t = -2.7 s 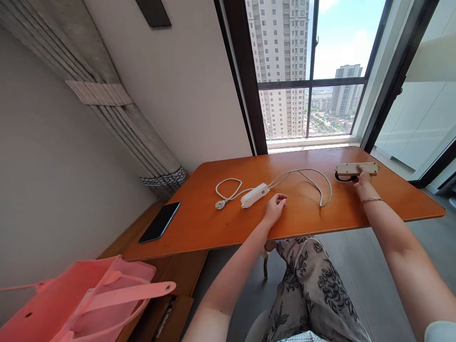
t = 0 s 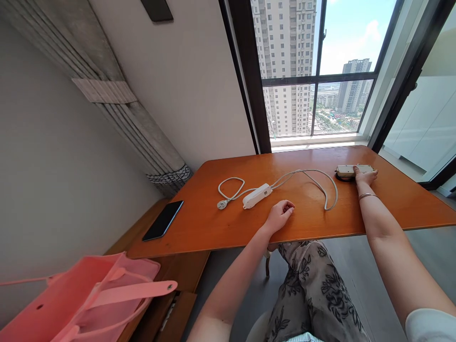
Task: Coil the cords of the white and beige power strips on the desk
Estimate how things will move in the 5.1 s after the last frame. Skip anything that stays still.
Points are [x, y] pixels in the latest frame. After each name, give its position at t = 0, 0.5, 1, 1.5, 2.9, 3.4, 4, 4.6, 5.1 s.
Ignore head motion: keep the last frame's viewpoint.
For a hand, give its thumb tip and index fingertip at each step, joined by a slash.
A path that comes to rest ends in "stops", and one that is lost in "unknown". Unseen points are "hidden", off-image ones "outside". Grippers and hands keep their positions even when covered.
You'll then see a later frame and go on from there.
left hand: [292, 209]/[294, 209] [293, 210]/[294, 210] [293, 210]/[294, 210] [293, 211]/[295, 211] [293, 216]/[294, 211] [293, 216]/[294, 211] [293, 217]/[294, 211] [294, 217]/[294, 211] [276, 190]/[276, 181]

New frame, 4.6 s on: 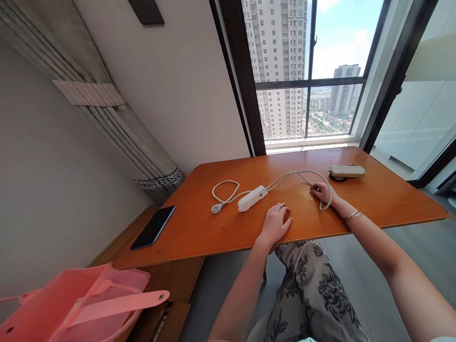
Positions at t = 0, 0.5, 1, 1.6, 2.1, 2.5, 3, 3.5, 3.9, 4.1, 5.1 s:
white power strip with white cord: [252, 199] [249, 201] [248, 201] [259, 206] [271, 218] [285, 231] [288, 219] [293, 223] [289, 230] [285, 229] [284, 254]
left hand: [290, 218]/[290, 213] [271, 192]/[271, 183] [269, 192]/[268, 190] [272, 179]/[273, 183] [283, 182]/[279, 190] [287, 190]/[289, 197] [283, 187]/[285, 184] [305, 206]/[317, 199] [303, 204]/[314, 195] [300, 202]/[306, 194] [290, 201]/[291, 214]
right hand: [311, 190]/[310, 191] [311, 190]/[310, 191] [311, 190]/[310, 191] [312, 190]/[311, 190] [345, 170]/[327, 171] [331, 179]/[325, 176] [317, 193]/[312, 182] [304, 216]/[297, 213] [308, 215]/[299, 213] [314, 209]/[307, 195] [309, 211]/[296, 196]

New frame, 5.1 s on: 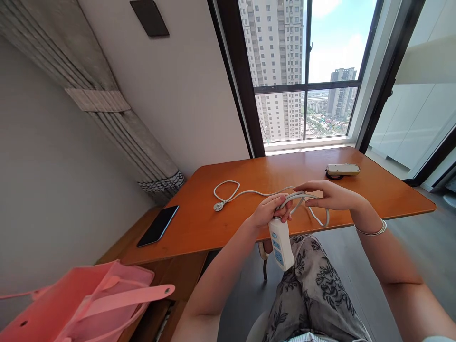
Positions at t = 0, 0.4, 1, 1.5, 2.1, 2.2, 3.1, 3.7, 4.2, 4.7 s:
white power strip with white cord: [281, 243] [285, 242] [288, 237] [286, 252] [289, 272] [283, 273] [283, 222] [277, 223] [267, 271] [268, 282]
left hand: [287, 195]/[288, 208] [284, 194]/[290, 205] [288, 199]/[291, 213] [288, 202]/[287, 214] [279, 198]/[284, 211] [274, 196]/[279, 209] [289, 205]/[296, 198] [286, 197]/[292, 186] [286, 216]/[307, 216] [282, 227]/[290, 233]
right hand: [304, 204]/[292, 191] [308, 181]/[309, 185] [304, 183]/[299, 187] [305, 184]/[297, 189] [312, 189]/[295, 190] [311, 192]/[295, 194] [295, 213]/[284, 206] [294, 218]/[285, 214] [286, 222]/[284, 197] [291, 218]/[283, 200]

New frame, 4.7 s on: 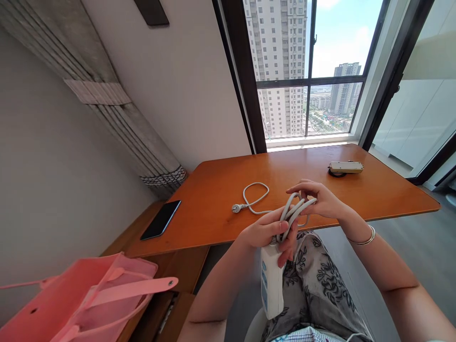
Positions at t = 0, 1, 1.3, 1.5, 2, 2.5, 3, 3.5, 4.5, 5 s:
white power strip with white cord: [271, 278] [278, 263] [284, 266] [282, 262] [272, 254] [265, 248] [276, 230] [276, 258] [277, 263] [284, 269]
left hand: [286, 224]/[293, 230] [279, 192]/[283, 208] [279, 200]/[283, 214] [263, 194]/[271, 210] [224, 186]/[247, 196] [204, 195]/[231, 206] [285, 199]/[295, 195] [287, 199]/[298, 213] [273, 199]/[280, 210] [275, 199]/[277, 211]
right hand: [295, 215]/[286, 197] [298, 181]/[305, 196] [301, 185]/[302, 198] [299, 193]/[294, 203] [323, 173]/[321, 168] [310, 185]/[303, 182] [289, 217]/[290, 212] [284, 208]/[288, 189] [301, 194]/[291, 194] [300, 196]/[289, 193]

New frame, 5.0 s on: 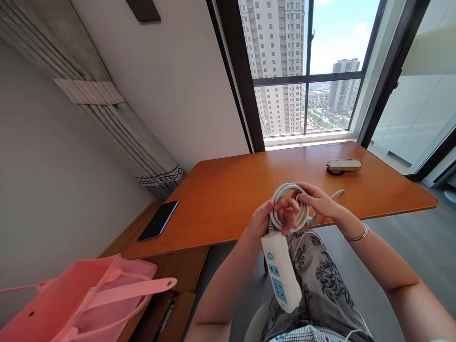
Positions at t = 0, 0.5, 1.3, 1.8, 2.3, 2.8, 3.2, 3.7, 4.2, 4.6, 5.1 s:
white power strip with white cord: [281, 269] [270, 234] [279, 261] [267, 279] [275, 268] [282, 244] [286, 260] [290, 253] [286, 225] [288, 231] [285, 245]
left hand: [271, 199]/[274, 211] [227, 182]/[239, 197] [291, 215]/[303, 214] [296, 239]/[294, 257] [274, 206]/[276, 215] [280, 210]/[284, 213] [277, 204]/[285, 213] [246, 188]/[259, 201] [271, 195]/[274, 193] [297, 215]/[301, 197] [292, 206]/[294, 198]
right hand: [297, 195]/[286, 192] [311, 196]/[305, 192] [294, 228]/[294, 217] [291, 241]/[293, 220] [304, 195]/[294, 200] [301, 189]/[295, 196] [300, 194]/[297, 199] [297, 201]/[294, 206] [304, 218]/[293, 201] [292, 233]/[287, 206] [299, 238]/[287, 229]

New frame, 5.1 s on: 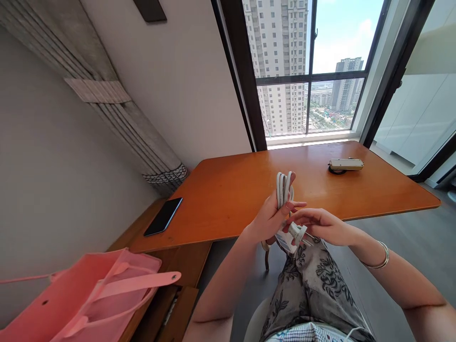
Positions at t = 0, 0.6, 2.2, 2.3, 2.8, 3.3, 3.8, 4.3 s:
white power strip with white cord: [286, 240] [293, 255] [302, 191] [302, 192] [304, 192] [306, 193] [312, 194] [307, 200]
left hand: [294, 203]/[296, 195] [285, 200]/[305, 213] [288, 194]/[287, 196] [287, 194]/[288, 196] [292, 198]/[291, 197] [303, 210]/[293, 206] [282, 199]/[294, 200] [298, 203]/[294, 208]
right hand: [300, 233]/[288, 225] [287, 220]/[292, 198] [310, 188]/[296, 187] [309, 189]/[296, 190] [306, 191]/[296, 190] [307, 188]/[299, 188] [313, 192]/[308, 186] [306, 199]/[300, 188]

